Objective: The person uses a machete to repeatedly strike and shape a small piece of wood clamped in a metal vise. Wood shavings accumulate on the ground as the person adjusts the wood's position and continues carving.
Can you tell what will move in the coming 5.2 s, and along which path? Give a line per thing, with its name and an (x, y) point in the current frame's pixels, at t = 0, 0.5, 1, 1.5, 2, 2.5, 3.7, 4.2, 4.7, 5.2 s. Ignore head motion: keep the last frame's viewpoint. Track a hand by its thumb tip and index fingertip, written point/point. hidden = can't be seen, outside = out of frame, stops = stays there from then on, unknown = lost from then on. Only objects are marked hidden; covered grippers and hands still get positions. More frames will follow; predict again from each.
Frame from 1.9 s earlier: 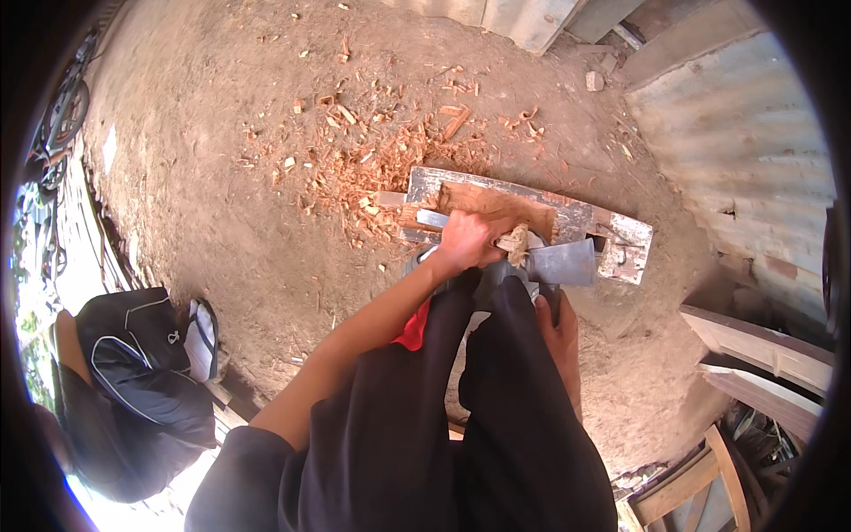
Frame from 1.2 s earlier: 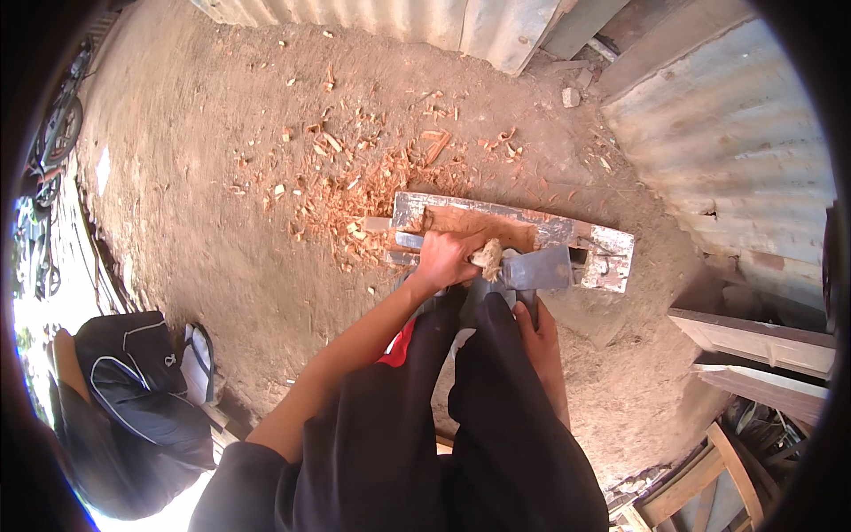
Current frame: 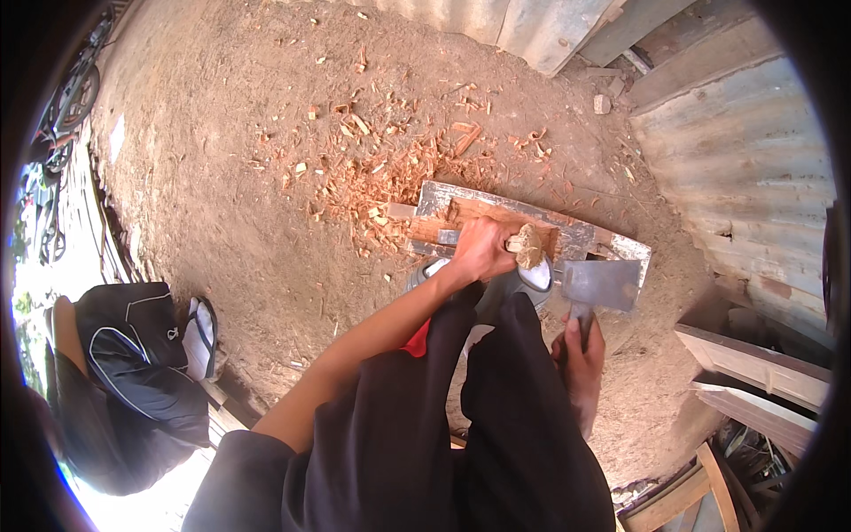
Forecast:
steel hatchet with dark handle: (593, 291) (575, 258) (590, 262) (575, 258) (614, 270) (566, 263) (585, 254) (596, 254) (549, 248) (586, 266)
chisel with frayed wooden handle: (513, 243) (507, 241) (512, 242) (507, 243) (512, 246) (508, 249) (508, 249) (498, 235) (492, 241) (511, 244)
left hand: (524, 250)/(514, 237) (525, 244)/(515, 235) (525, 245)/(516, 237) (517, 245)/(511, 237) (513, 248)/(510, 240) (512, 254)/(508, 246) (512, 252)/(506, 245) (519, 236)/(503, 228) (505, 242)/(501, 225) (520, 251)/(520, 230)
right hand: (570, 317)/(563, 315) (561, 293)/(556, 298) (563, 287)/(560, 286) (560, 300)/(562, 294) (577, 291)/(569, 289) (553, 294)/(551, 292) (561, 288)/(554, 293) (566, 283)/(559, 283) (538, 287)/(537, 290) (573, 304)/(567, 303)

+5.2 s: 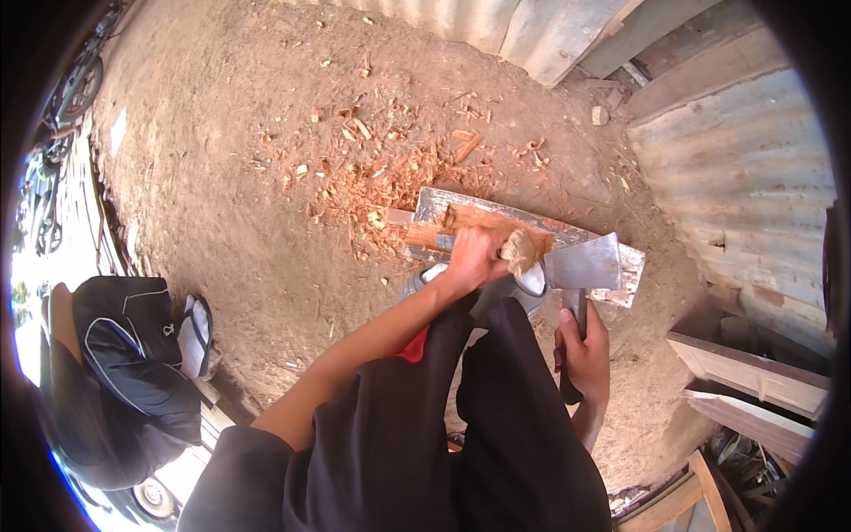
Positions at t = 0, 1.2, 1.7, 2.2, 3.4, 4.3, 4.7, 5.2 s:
steel hatchet with dark handle: (580, 273) (571, 257) (583, 262) (580, 250) (563, 260) (562, 264) (557, 264) (568, 274)
left hand: (515, 258)/(516, 237) (510, 248)/(506, 240) (506, 249)/(506, 240) (508, 250)/(507, 241) (504, 257)/(509, 244) (504, 255)/(508, 242) (500, 259)/(505, 244) (492, 265)/(501, 248)
right hand: (566, 310)/(560, 308) (559, 292)/(554, 295) (563, 290)/(557, 290) (565, 283)/(557, 286) (553, 289)/(548, 296) (549, 290)/(544, 290) (550, 290)/(545, 291) (548, 302)/(547, 304)

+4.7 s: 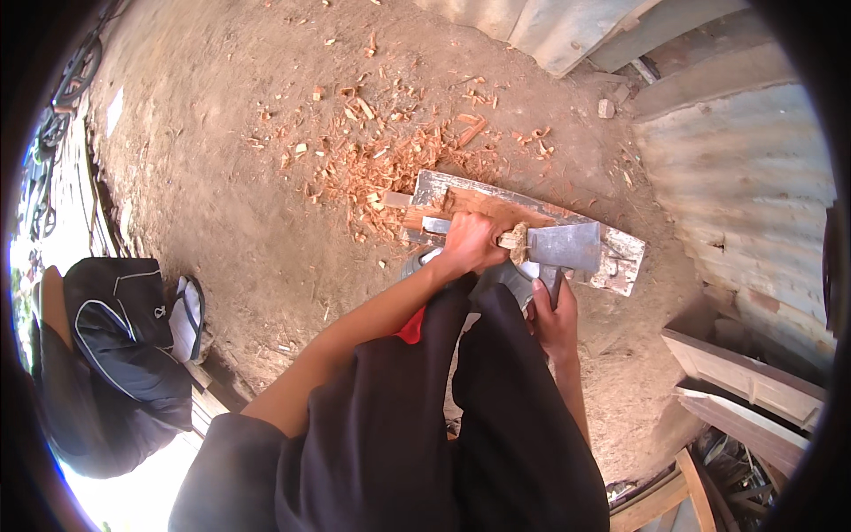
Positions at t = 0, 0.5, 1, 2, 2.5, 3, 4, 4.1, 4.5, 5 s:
steel hatchet with dark handle: (560, 254) (570, 264) (598, 271) (607, 252) (556, 256) (587, 263) (572, 264) (550, 248) (566, 255) (550, 258)
left hand: (501, 246)/(506, 231) (493, 252)/(502, 235) (513, 232)/(515, 217) (499, 242)/(504, 229) (498, 237)/(504, 222) (512, 237)/(501, 221) (497, 240)/(491, 232) stops
right hand: (552, 280)/(546, 280) (549, 292)/(547, 293) (565, 296)/(563, 292) (575, 283)/(569, 277) (540, 290)/(543, 283) (554, 281)/(549, 280) (542, 285)/(545, 276) (536, 284)/(540, 277) (545, 284)/(541, 281) (544, 282)/(538, 285)

